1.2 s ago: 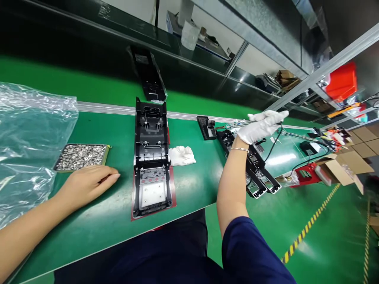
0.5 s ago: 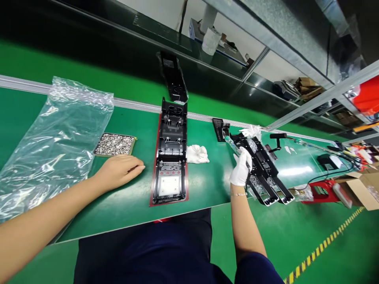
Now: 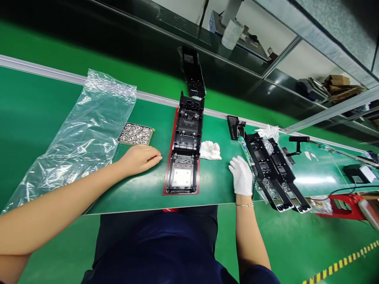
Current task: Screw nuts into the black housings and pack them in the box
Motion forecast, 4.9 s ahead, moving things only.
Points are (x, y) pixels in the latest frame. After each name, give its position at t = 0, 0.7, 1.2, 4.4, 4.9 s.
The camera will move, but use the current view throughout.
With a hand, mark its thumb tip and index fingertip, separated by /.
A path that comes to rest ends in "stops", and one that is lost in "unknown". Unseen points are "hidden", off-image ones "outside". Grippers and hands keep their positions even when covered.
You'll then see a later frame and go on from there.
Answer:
long black plastic housing: (187, 145) (187, 145) (198, 131) (198, 142) (195, 144)
right hand: (239, 160)/(236, 157) (194, 149)/(197, 148) (206, 149)/(203, 149) (211, 153)/(206, 165) unknown

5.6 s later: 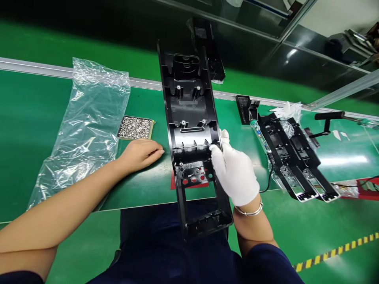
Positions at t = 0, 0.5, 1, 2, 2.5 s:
long black plastic housing: (192, 138) (191, 133) (193, 137) (196, 146) (198, 149)
left hand: (162, 150)/(158, 153) (163, 150)/(159, 154) (163, 150)/(159, 154) (110, 117)/(110, 114) unknown
right hand: (214, 148)/(217, 132) (216, 150)/(218, 135) (213, 150)/(216, 141) (216, 150)/(220, 135) (219, 156)/(220, 146)

